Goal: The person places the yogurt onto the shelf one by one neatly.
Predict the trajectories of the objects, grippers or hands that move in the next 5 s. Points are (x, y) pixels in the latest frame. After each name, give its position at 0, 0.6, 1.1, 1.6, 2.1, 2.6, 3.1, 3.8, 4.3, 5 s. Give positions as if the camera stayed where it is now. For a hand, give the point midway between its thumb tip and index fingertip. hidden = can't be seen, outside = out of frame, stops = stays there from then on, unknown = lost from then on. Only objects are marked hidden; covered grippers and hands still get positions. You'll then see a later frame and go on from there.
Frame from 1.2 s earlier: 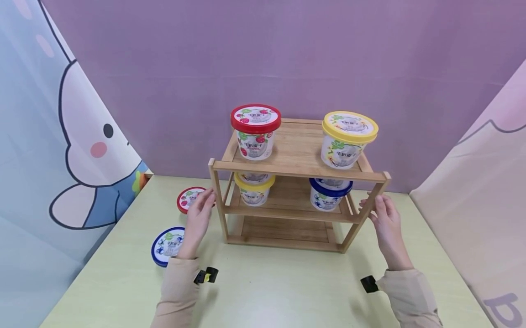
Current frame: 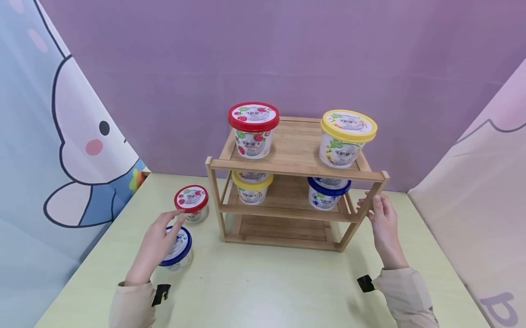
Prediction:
left hand: (181, 214) (177, 234) (175, 244) (173, 249) (177, 248) (180, 245) (183, 243) (176, 238) (181, 243) (182, 244)

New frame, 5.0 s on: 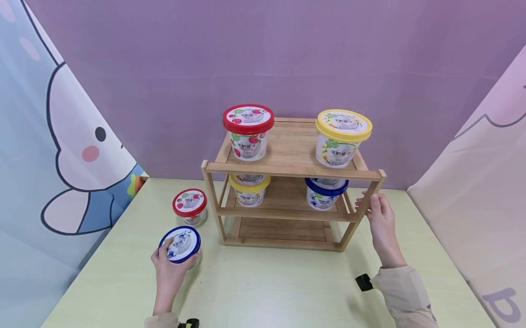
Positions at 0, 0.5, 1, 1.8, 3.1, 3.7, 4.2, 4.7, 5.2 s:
blue-lidded yogurt cup: (181, 248) (182, 248) (183, 248) (200, 242) (265, 239) (287, 239) (300, 237) (310, 233) (313, 230)
left hand: (181, 248) (182, 248) (182, 248) (200, 245) (263, 242) (285, 240) (298, 236) (306, 226) (312, 222)

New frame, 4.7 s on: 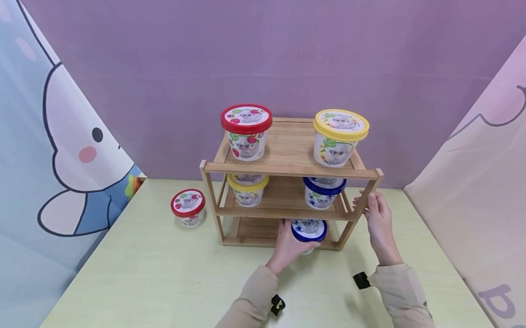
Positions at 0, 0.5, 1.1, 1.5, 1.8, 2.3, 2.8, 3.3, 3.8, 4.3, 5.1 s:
left hand: (305, 226) (310, 222) (313, 221) (313, 220) (313, 219) (314, 218) (310, 216) (299, 217) (296, 231) (275, 235) (233, 237)

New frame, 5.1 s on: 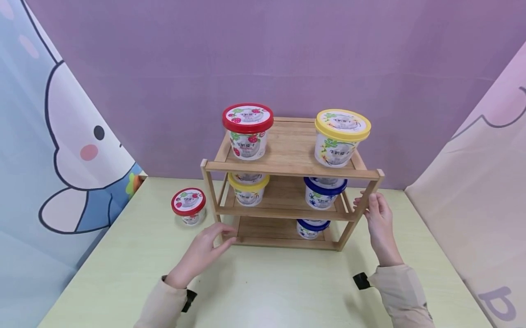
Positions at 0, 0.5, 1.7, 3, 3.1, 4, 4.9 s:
left hand: (233, 236) (208, 227) (189, 212) (193, 210) (194, 209) (197, 209) (194, 206)

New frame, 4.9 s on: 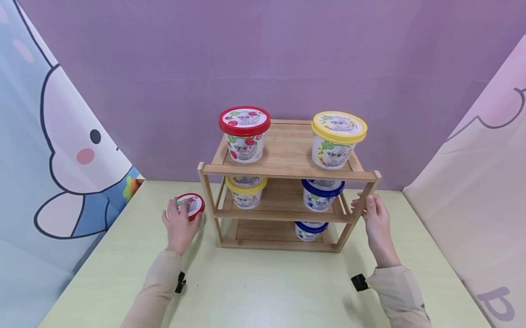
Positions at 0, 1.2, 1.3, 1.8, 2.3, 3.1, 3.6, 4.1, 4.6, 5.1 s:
red-lidded yogurt cup: (189, 210) (188, 211) (189, 210) (186, 212) (183, 211) (181, 212) (184, 219) (193, 227) (208, 236) (224, 240)
left hand: (192, 209) (190, 209) (190, 209) (188, 209) (184, 208) (182, 211) (186, 220) (197, 229) (213, 237) (229, 242)

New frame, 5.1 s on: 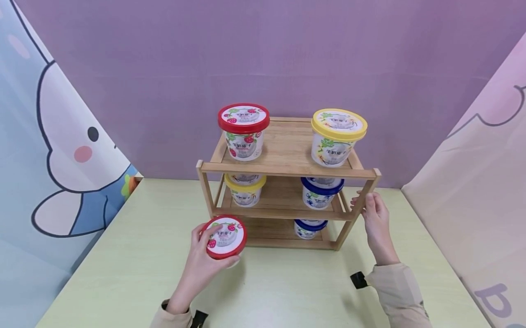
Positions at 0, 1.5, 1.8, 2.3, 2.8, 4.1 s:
red-lidded yogurt cup: (224, 239) (247, 232) (249, 229) (251, 227) stops
left hand: (228, 240) (250, 229) (249, 224) (249, 217) stops

